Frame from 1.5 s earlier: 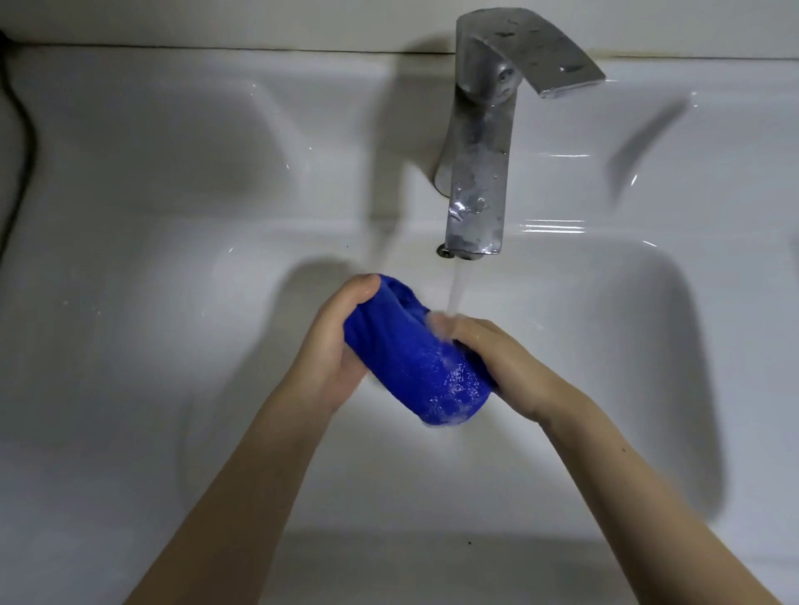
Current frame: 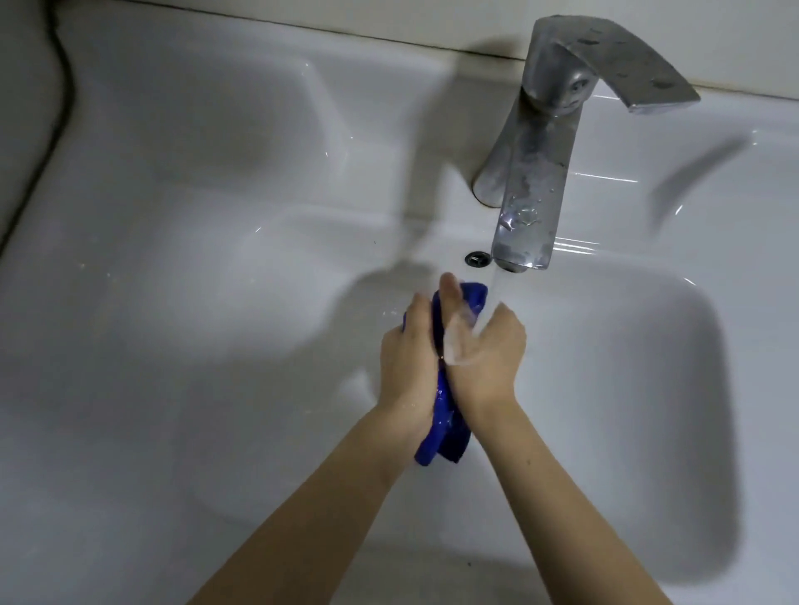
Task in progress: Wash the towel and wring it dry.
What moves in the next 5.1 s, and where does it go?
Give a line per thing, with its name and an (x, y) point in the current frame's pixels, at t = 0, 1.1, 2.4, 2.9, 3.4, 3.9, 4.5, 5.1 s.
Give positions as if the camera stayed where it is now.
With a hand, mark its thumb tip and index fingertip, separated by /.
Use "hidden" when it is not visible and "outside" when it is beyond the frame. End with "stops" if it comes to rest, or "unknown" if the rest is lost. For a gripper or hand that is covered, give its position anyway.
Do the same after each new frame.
blue towel: (447, 380) (445, 398) (448, 347) (444, 340) (455, 367) (448, 361) (440, 364) (463, 389)
left hand: (439, 300)/(463, 342) (442, 313)/(466, 341) (405, 294)/(454, 320) (430, 310)/(450, 335) (432, 325)/(457, 350) (412, 314)/(448, 331) (420, 307)/(458, 333) (446, 336)/(471, 360)
right hand: (447, 276)/(460, 332) (456, 295)/(468, 341) (415, 344)/(430, 354) (438, 316)/(448, 361) (459, 314)/(471, 348) (466, 304)/(475, 328) (420, 326)/(435, 345) (471, 315)/(486, 341)

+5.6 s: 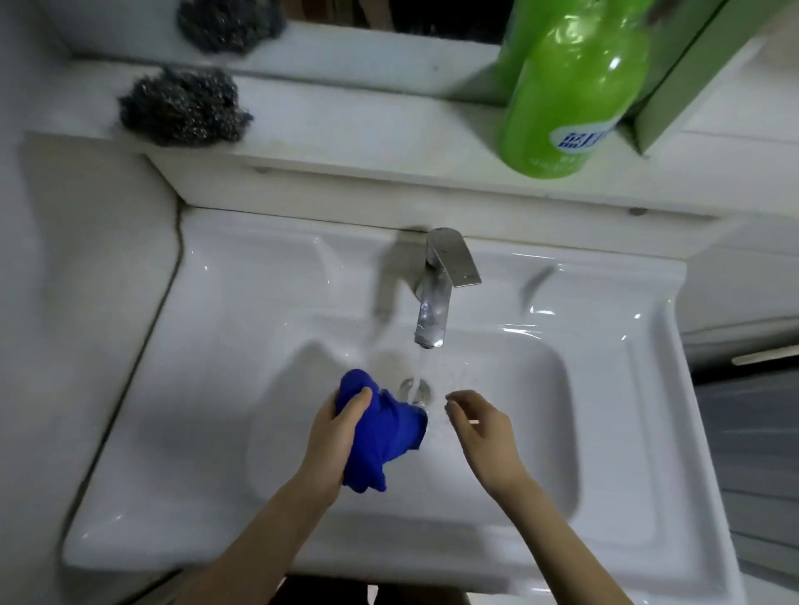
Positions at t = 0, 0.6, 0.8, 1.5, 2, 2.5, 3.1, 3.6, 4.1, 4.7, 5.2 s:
blue towel: (380, 429) (367, 430) (364, 433) (397, 417) (428, 428) (415, 463) (405, 415) (397, 445) (427, 401) (426, 467) (410, 418)
left hand: (367, 388)/(371, 385) (350, 385)/(363, 383) (345, 389)/(358, 386) (371, 354)/(371, 342) (347, 420)/(413, 353) (362, 417)/(401, 381) (357, 461)/(365, 442) (394, 501)/(390, 476) (360, 403)/(404, 326) (360, 378)/(413, 362) (354, 401)/(370, 389)
right hand: (451, 404)/(442, 408) (456, 304)/(465, 262) (462, 317)/(467, 275) (452, 372)/(400, 379) (409, 448)/(384, 431) (376, 467)/(372, 486) (421, 417)/(409, 378) (421, 418)/(410, 389) (419, 445)/(422, 430) (414, 542)/(399, 522) (417, 466)/(433, 448)

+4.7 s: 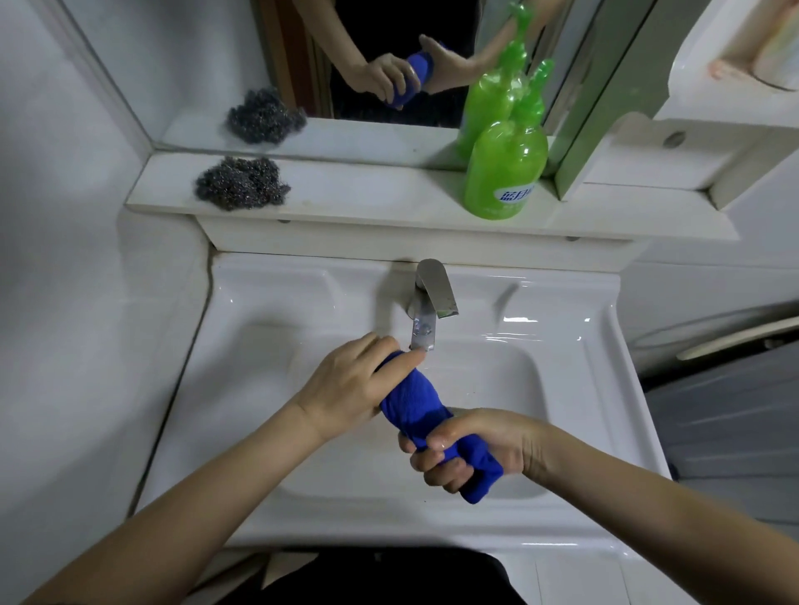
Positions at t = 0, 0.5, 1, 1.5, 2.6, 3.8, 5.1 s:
blue towel: (427, 418) (412, 395) (402, 403) (410, 397) (405, 399) (408, 416) (392, 412)
left hand: (375, 365)/(412, 351) (370, 388)/(382, 377) (411, 442)/(403, 427) (382, 401)/(401, 370) (374, 355)/(401, 351) (378, 372)/(378, 364) (305, 381)/(302, 394)
right hand: (423, 458)/(412, 452) (420, 427)/(431, 415) (432, 401)/(424, 371) (401, 427)/(412, 410) (433, 368)/(436, 383) (429, 378)/(426, 390) (481, 369)/(475, 381)

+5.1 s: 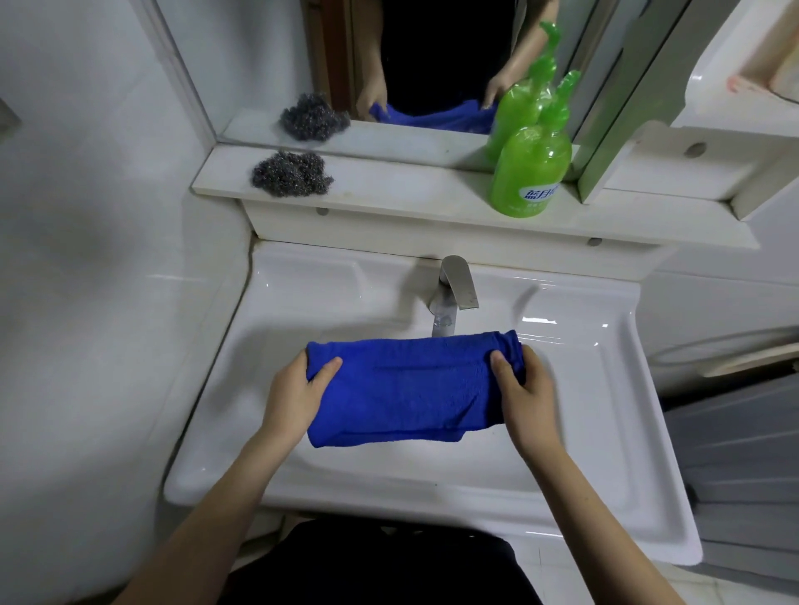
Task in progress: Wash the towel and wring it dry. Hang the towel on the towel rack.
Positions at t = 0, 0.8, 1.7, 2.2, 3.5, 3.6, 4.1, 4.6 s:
blue towel: (412, 388) (387, 390) (390, 399) (397, 376) outside outside outside outside
left hand: (334, 355)/(330, 367) (410, 322)/(414, 338) (354, 333)/(366, 346) (343, 319)/(303, 348) (445, 595)/outside outside outside outside
right hand: (497, 353)/(491, 364) (419, 355)/(404, 355) (448, 369)/(433, 355) (452, 356)/(451, 375) outside outside outside outside

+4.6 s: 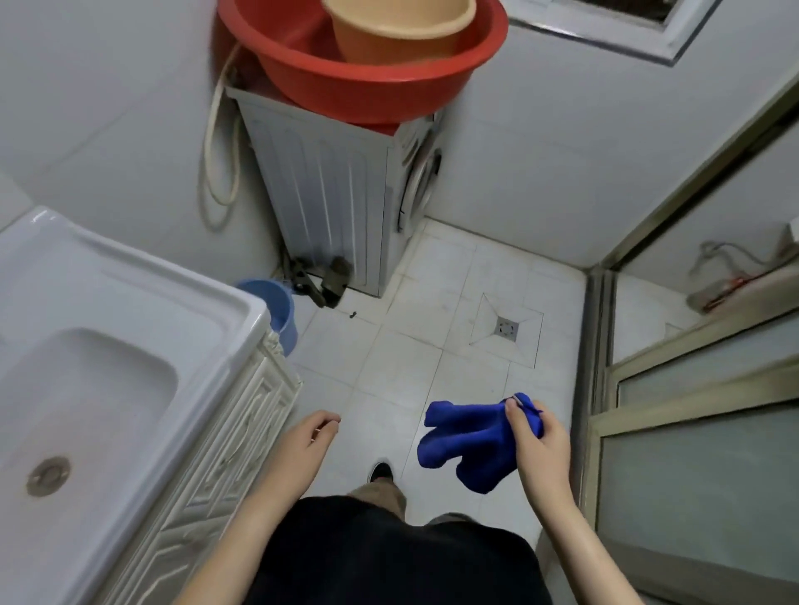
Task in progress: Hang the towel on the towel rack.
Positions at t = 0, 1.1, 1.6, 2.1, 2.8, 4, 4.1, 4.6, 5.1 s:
blue towel: (481, 442) (323, 145) (227, 80) outside outside outside outside outside outside
left hand: (335, 425)/(347, 425) (257, 226)/(267, 231) (180, 149)/(185, 135) (164, 14)/(149, 4) outside outside outside outside outside
right hand: (511, 402)/(506, 406) (314, 126)/(321, 133) (196, 49)/(214, 60) outside outside outside outside outside outside

